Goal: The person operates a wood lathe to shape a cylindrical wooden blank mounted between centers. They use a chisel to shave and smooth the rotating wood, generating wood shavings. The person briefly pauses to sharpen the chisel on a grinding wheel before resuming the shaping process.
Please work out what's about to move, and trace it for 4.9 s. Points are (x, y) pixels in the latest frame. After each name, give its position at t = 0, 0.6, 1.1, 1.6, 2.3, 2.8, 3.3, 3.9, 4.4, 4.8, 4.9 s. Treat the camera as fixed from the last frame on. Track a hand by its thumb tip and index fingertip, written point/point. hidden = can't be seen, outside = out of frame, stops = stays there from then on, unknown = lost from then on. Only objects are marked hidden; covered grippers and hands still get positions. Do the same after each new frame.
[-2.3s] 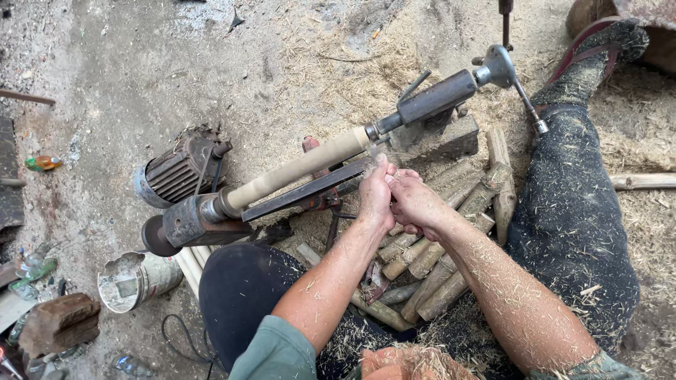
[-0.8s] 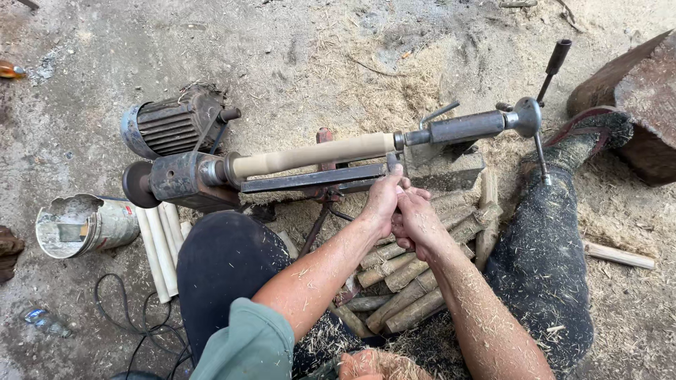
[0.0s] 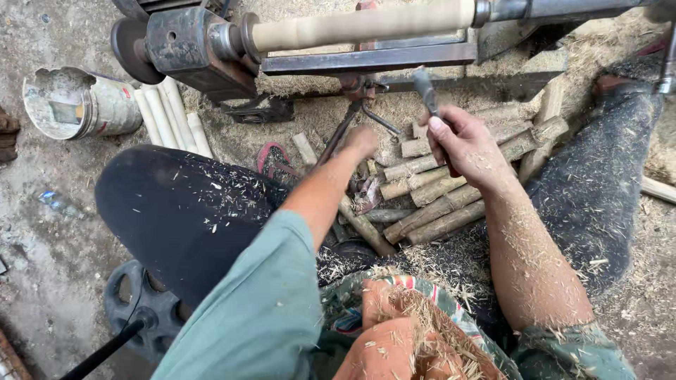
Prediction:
metal chisel with red handle: (438, 125) (464, 137) (443, 155) (428, 172) (427, 173) (438, 166) (443, 159) (431, 179) (444, 161) (424, 183) (438, 172)
round gray grinding wheel: (382, 150) (385, 157) (363, 140) (367, 125) (368, 126) (371, 123) (372, 123) (374, 130) (376, 134) stops
left hand: (376, 145)/(371, 146) (390, 144)/(383, 143) (348, 131)/(342, 111) (350, 118)/(353, 99) (348, 118)/(351, 105) (353, 114)/(355, 103) (357, 114)/(361, 103) (360, 122)/(361, 109) (363, 122)/(365, 110) stops
right hand: (431, 125)/(427, 133) (453, 136)/(453, 136) (425, 152)/(432, 146) (393, 156)/(406, 151) (398, 149)/(408, 153) (403, 143)/(413, 147) (404, 144)/(415, 148) (399, 152)/(406, 154) (408, 148)/(413, 152) (399, 162)/(399, 158) (401, 156)/(405, 154)

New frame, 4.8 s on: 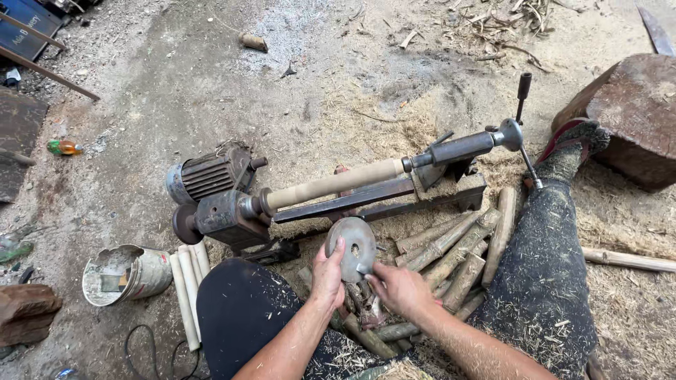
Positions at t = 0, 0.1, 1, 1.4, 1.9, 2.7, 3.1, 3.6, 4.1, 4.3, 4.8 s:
metal chisel with red handle: (397, 285) (406, 274) (408, 267) (397, 289) (394, 296) (400, 272) (395, 291) (398, 290) (400, 292) (405, 282) (412, 259)
round gray grinding wheel: (351, 249) (352, 250) (354, 253) (348, 250) (347, 253) (351, 251) (348, 249) (352, 251) (355, 253) (355, 253) (364, 260)
left hand: (340, 241)/(342, 232) (340, 242)/(343, 234) (345, 244)/(349, 236) (337, 243)/(339, 235) (337, 244)/(340, 236) (338, 243)/(340, 238) (336, 242)/(338, 233) (342, 241)/(343, 236) (346, 243)/(347, 236) (346, 245)/(348, 239) (351, 252)/(349, 245)
right hand: (372, 269)/(374, 267) (373, 265)/(378, 263) (378, 260)/(386, 261) (366, 274)/(373, 272) (365, 280)/(373, 279) (384, 249)/(380, 259) (367, 272)/(369, 267) (371, 276)/(374, 274) (374, 268)/(380, 271) (377, 263)/(386, 264) (391, 245)/(394, 251)

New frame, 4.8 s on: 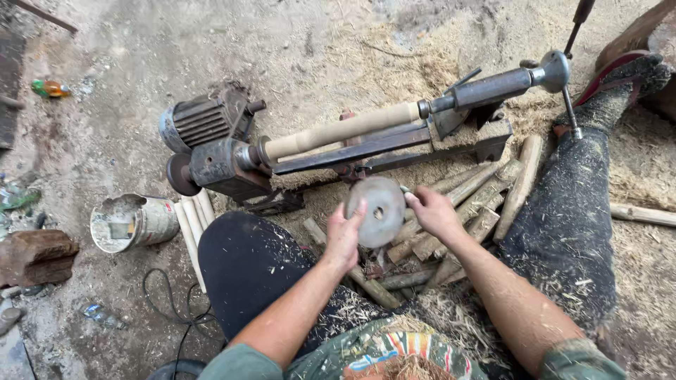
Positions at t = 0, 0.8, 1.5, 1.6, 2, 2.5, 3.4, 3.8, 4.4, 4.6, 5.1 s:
metal chisel with red handle: (428, 211) (407, 251) (427, 212) (428, 214) (421, 220) (409, 219) (418, 207) (424, 175) (419, 169) stops
round gray grinding wheel: (376, 212) (366, 202) (379, 216) (381, 218) (374, 216) (360, 203) stops
left hand: (362, 204)/(360, 196) (355, 193)/(357, 185) (379, 217)/(376, 204) (382, 225)/(381, 214) (385, 212)/(374, 197) (388, 178)/(415, 190) (408, 163)/(425, 166) (417, 140)/(436, 155) (413, 137)/(433, 151) stops
right hand: (406, 196)/(408, 202) (382, 227)/(388, 227) (433, 181)/(415, 197) (435, 180)/(415, 199) (426, 188)/(407, 205) (406, 198)/(395, 214) (413, 189)/(405, 199) (425, 152)/(419, 173) (421, 149)/(414, 167) stops

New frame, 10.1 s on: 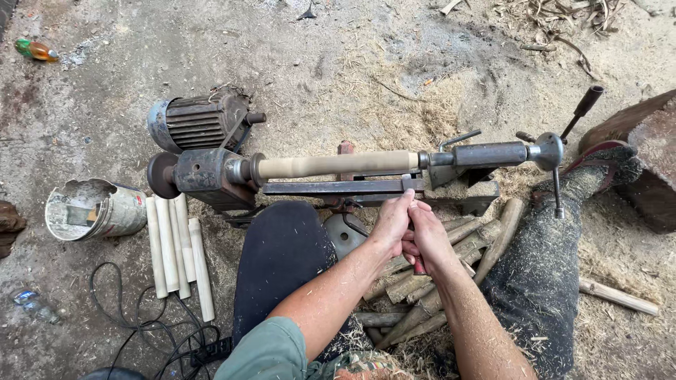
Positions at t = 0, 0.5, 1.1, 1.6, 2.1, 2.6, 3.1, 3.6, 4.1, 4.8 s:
metal chisel with red handle: (413, 222) (401, 221) (385, 221) (395, 218) (408, 219) (411, 219) (405, 219) (378, 222) (398, 220) (402, 221)
left hand: (408, 188)/(427, 207) (397, 188)/(414, 207) (385, 191)/(396, 212) (395, 190)/(402, 214) (407, 190)/(415, 212) (412, 189)/(418, 211) (404, 192)/(412, 213) (378, 192)/(387, 213) (398, 189)/(404, 211) (402, 190)/(411, 211)
right hand: (414, 203)/(401, 210) (403, 205)/(392, 199) (390, 218)/(382, 235) (399, 215)/(387, 221) (412, 216)/(397, 223) (414, 216)/(402, 222) (408, 216)/(398, 228) (384, 216)/(373, 230) (401, 217)/(388, 227) (406, 217)/(397, 226)

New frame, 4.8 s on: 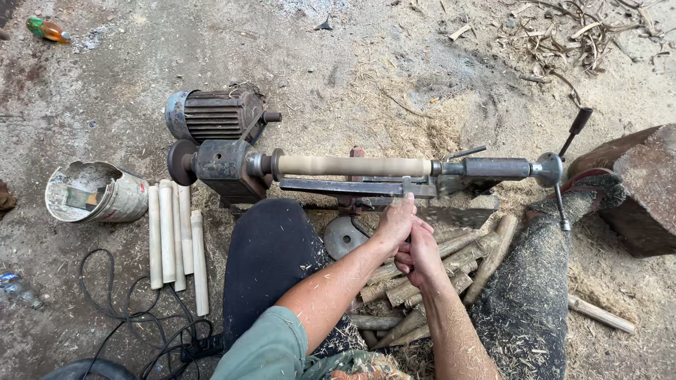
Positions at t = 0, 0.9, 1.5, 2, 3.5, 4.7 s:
metal chisel with red handle: (409, 221) (377, 218) (391, 218) (403, 218) (414, 219) (408, 219)
left hand: (410, 192)/(416, 213) (377, 191)/(383, 212) (392, 191)/(397, 212) (405, 190)/(410, 212) (416, 192)/(420, 213) (409, 190)/(416, 210)
right hand: (413, 216)/(405, 224) (379, 216)/(369, 228) (394, 214)/(382, 222) (405, 215)/(392, 226) (418, 213)/(408, 226) (412, 214)/(401, 226)

